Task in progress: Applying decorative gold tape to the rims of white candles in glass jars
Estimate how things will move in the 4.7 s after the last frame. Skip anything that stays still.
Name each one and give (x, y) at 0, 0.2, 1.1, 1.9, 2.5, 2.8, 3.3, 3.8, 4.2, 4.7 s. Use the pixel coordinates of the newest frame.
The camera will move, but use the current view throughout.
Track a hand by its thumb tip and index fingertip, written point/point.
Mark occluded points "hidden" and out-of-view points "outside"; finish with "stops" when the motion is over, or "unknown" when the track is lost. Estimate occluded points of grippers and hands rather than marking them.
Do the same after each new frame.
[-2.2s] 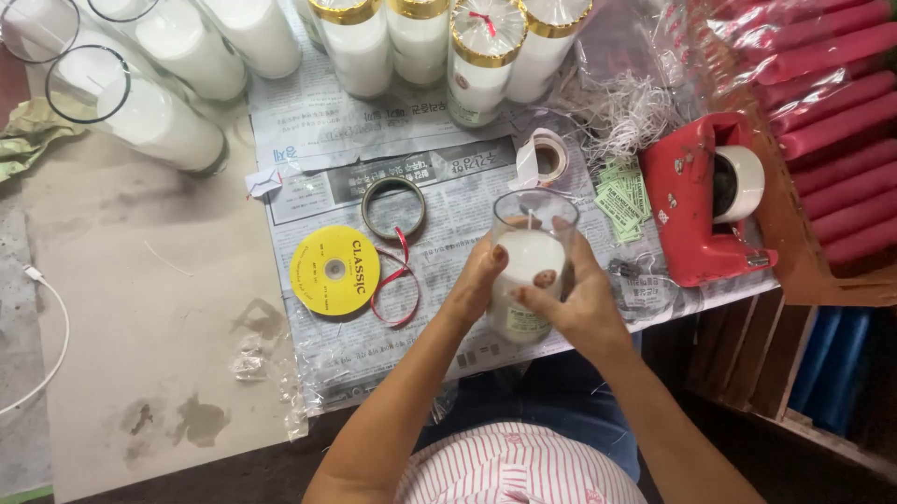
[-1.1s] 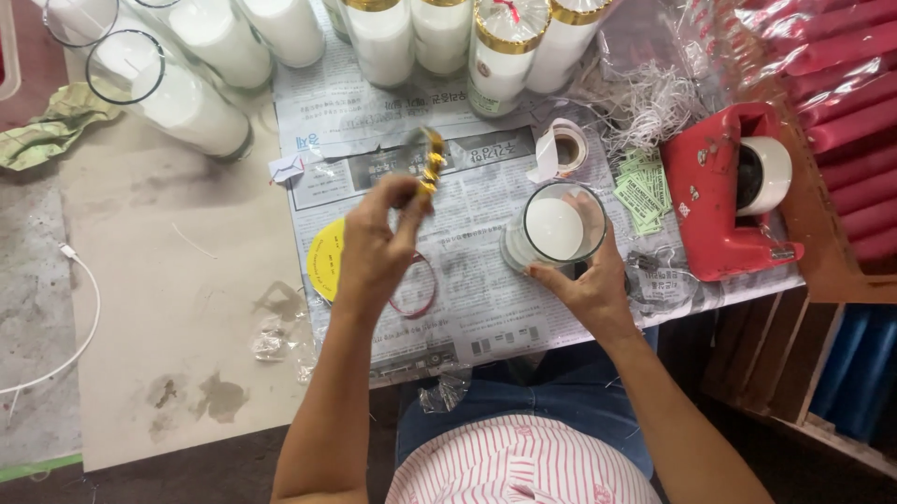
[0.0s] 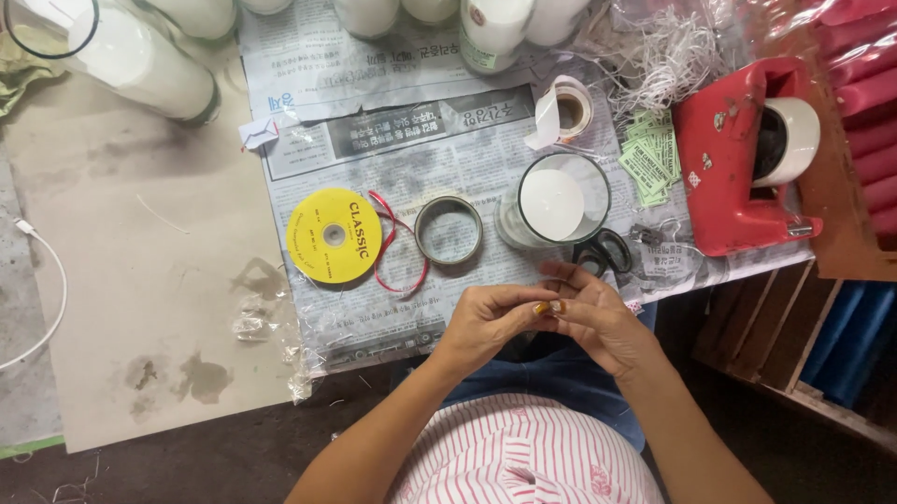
yellow spool of red ribbon: (334, 235) (334, 235) (334, 235) (334, 235) (334, 235) (334, 235) (334, 235) (334, 235) (316, 224) (287, 207)
left hand: (544, 305)/(556, 290) (546, 308)/(554, 292) (536, 306)/(552, 294) (488, 256)/(473, 219) (488, 253)/(471, 210) (487, 252)/(470, 210) (487, 252)/(470, 209) (465, 258)/(442, 219) (367, 253)/(339, 215) (432, 268)/(436, 249)
right hand: (553, 307)/(541, 268) (551, 307)/(539, 267) (549, 301)/(548, 267) (565, 263)/(585, 233) stops

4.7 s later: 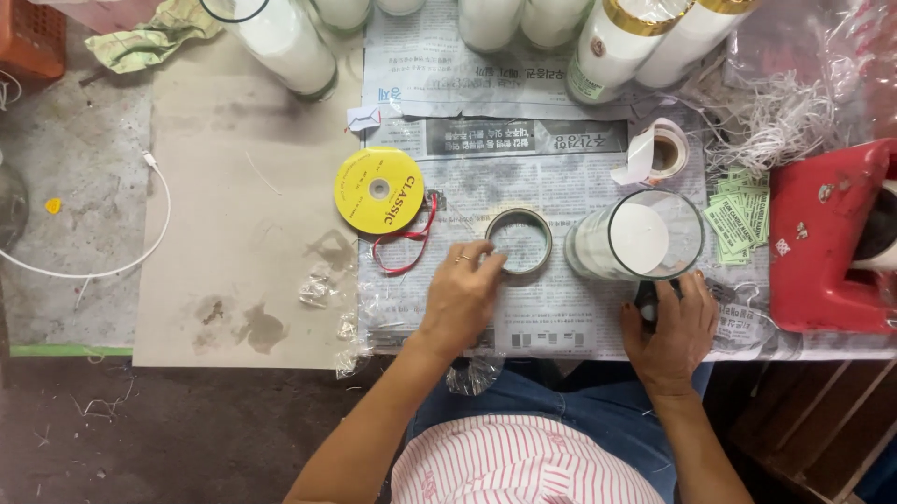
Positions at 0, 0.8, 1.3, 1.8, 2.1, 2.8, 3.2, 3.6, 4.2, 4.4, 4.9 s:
gold tape roll: (519, 241) (519, 241) (519, 241) (519, 241) (519, 241) (519, 241) (519, 241) (519, 241) (540, 301) (552, 317) (566, 336)
left hand: (496, 276)/(505, 259) (529, 294)/(528, 256) (484, 385)/(489, 385) (487, 371)/(479, 391) (544, 410)/(562, 411) (439, 407)/(430, 421) (472, 285)/(475, 278) (494, 273)/(511, 260) (516, 319)/(522, 313) (515, 335)/(527, 326) (529, 333)/(540, 333)
right hand: (627, 300)/(656, 276) (630, 299)/(655, 273) (633, 299)/(657, 274) (635, 300)/(658, 277) (635, 300)/(660, 277) (641, 309)/(666, 281) (634, 378)/(626, 364) (564, 376)/(563, 372) (602, 358)/(588, 353) (602, 353)/(605, 317) (607, 350)/(595, 328)

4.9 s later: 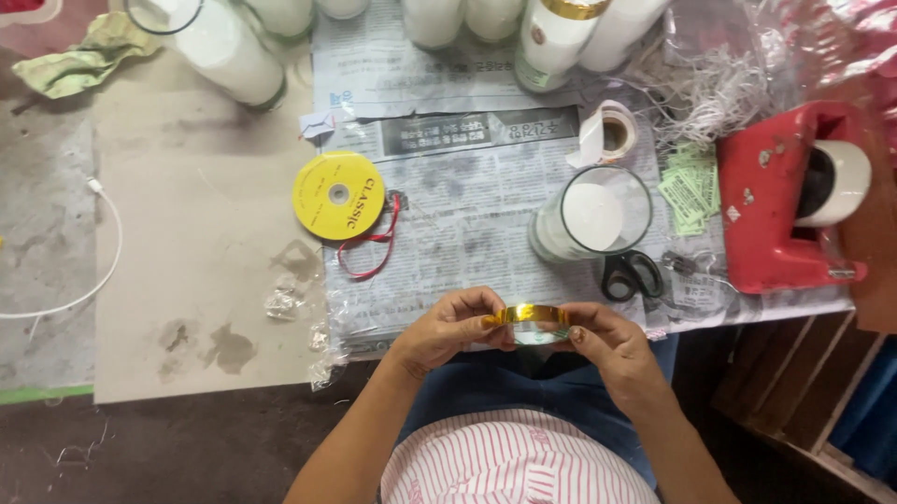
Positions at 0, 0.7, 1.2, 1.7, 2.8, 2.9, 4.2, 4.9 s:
gold tape roll: (534, 322) (531, 338) (530, 340) (531, 336) (549, 338) (548, 339) (543, 336) (541, 342)
left hand: (492, 322)/(504, 321) (494, 325)/(507, 318) (488, 329)/(501, 324) (480, 311)/(507, 300) (515, 325)/(529, 317) (509, 324)/(522, 316) (516, 331)/(524, 322) (528, 343)/(534, 328)
right hand: (573, 331)/(560, 311) (595, 345)/(566, 331) (590, 349)/(562, 331) (579, 355)/(559, 335) (589, 347)/(573, 338) (590, 350)/(577, 341) (584, 342)/(568, 332) (565, 340)/(562, 342)

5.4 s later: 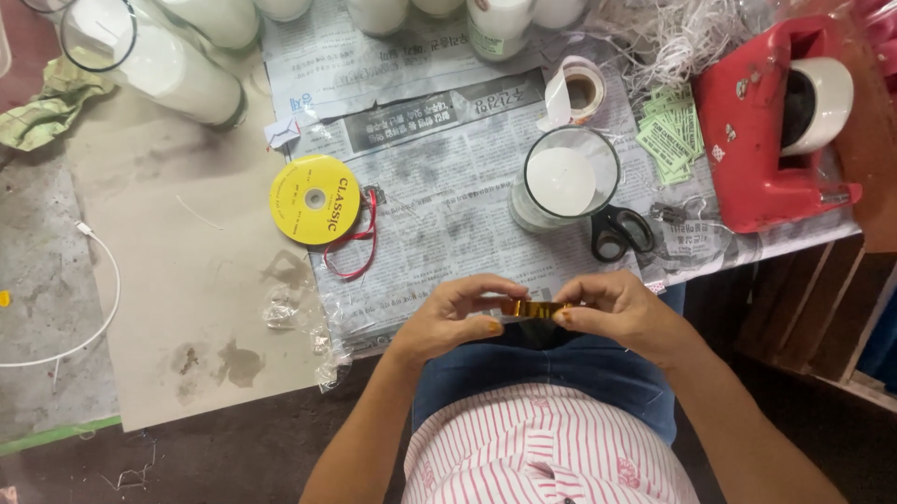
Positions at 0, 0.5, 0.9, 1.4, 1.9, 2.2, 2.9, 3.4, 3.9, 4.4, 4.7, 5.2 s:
gold tape roll: (531, 309) (544, 303) (545, 308) (543, 312) (543, 296) (537, 295) (536, 308) (437, 224) (441, 191) (447, 186) (448, 183) (450, 177)
left hand: (510, 325)/(523, 290) (513, 311)/(521, 295) (514, 312)/(522, 295) (523, 318)/(528, 300) (542, 323)/(539, 305) (550, 323)/(546, 307) (566, 338)/(557, 318) (487, 251)/(458, 266) (487, 221)/(463, 228) (490, 218)/(467, 225) (491, 214)/(468, 222) (493, 212)/(473, 215)
right hand: (560, 318)/(549, 313) (593, 293)/(567, 284) (577, 307)/(554, 296) (573, 310)/(558, 300) (597, 279)/(583, 268) (579, 283)/(570, 278) (577, 289)/(576, 289) (626, 231)/(631, 237) (627, 227)/(634, 234) (632, 225)/(636, 232) (633, 222)/(637, 227) (627, 191)/(634, 194)

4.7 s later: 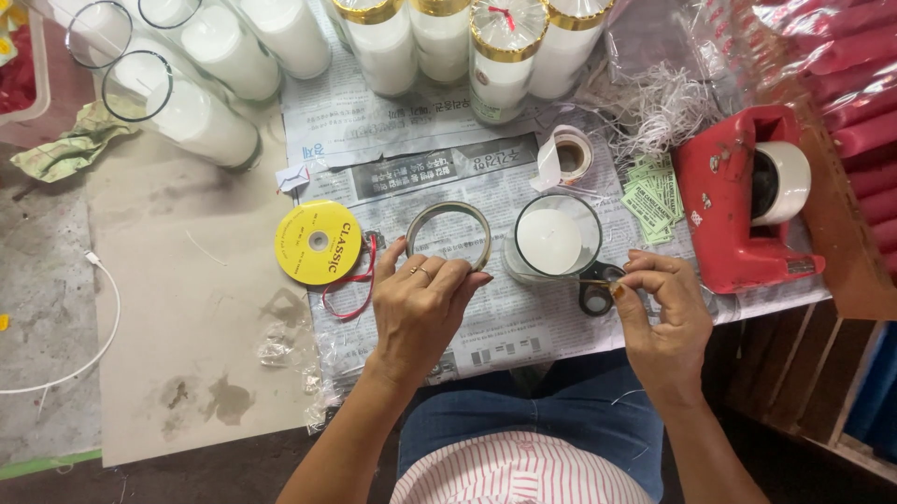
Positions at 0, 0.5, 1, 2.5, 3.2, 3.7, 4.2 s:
gold tape roll: (448, 238) (451, 233) (453, 239) (464, 255) (428, 207) (476, 197) (466, 242)
left hand: (487, 270)/(465, 275) (489, 268)/(470, 270) (492, 274)/(472, 273) (518, 271)/(492, 287) (459, 244)/(438, 248) (502, 233)/(480, 232) (513, 267)/(489, 277)
right hand: (619, 283)/(622, 288) (613, 254)/(619, 256) (612, 243)/(616, 241) (558, 294)/(570, 182) (511, 283)/(588, 216) (535, 303)/(564, 204) (551, 316)/(593, 199)

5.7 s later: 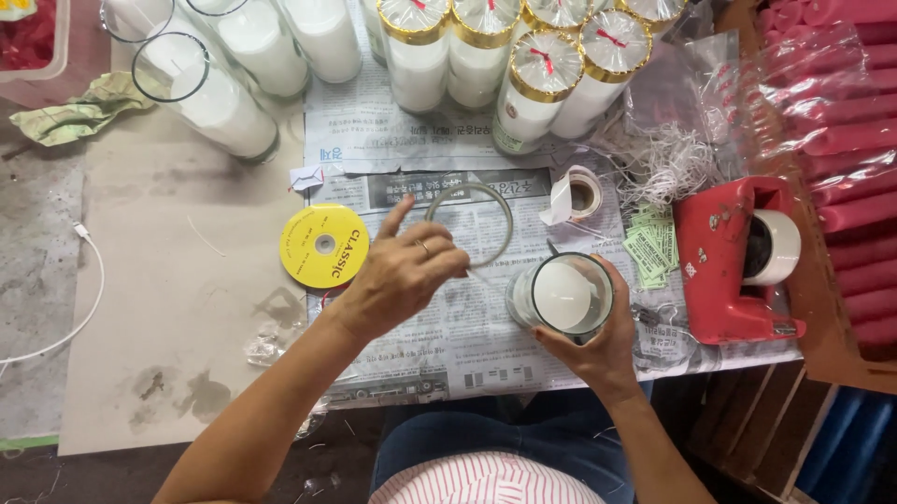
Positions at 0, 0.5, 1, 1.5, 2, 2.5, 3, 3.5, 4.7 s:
white candle in glass jar: (563, 294) (558, 297) (554, 295) (551, 282) (551, 281) (548, 292) (553, 283) (549, 280) (539, 290)
gold tape roll: (469, 224) (521, 210) (519, 221) (468, 283) (467, 279) (485, 213) (481, 242) (470, 273) (498, 213)
left hand: (468, 265)/(466, 263) (522, 247)/(515, 244) (523, 260)/(518, 253) (513, 308)/(499, 315) (509, 310)/(496, 308) (498, 257)/(482, 252) (515, 286)/(499, 280) (515, 303)/(498, 304) (503, 257)/(494, 245)
right hand: (533, 329)/(604, 256) (539, 342)/(581, 253) (549, 351)/(613, 239) (576, 309)/(553, 238) (500, 306)/(590, 259) (523, 340)/(570, 249) (561, 329)/(551, 241) (518, 322)/(580, 242) (522, 344)/(552, 246)

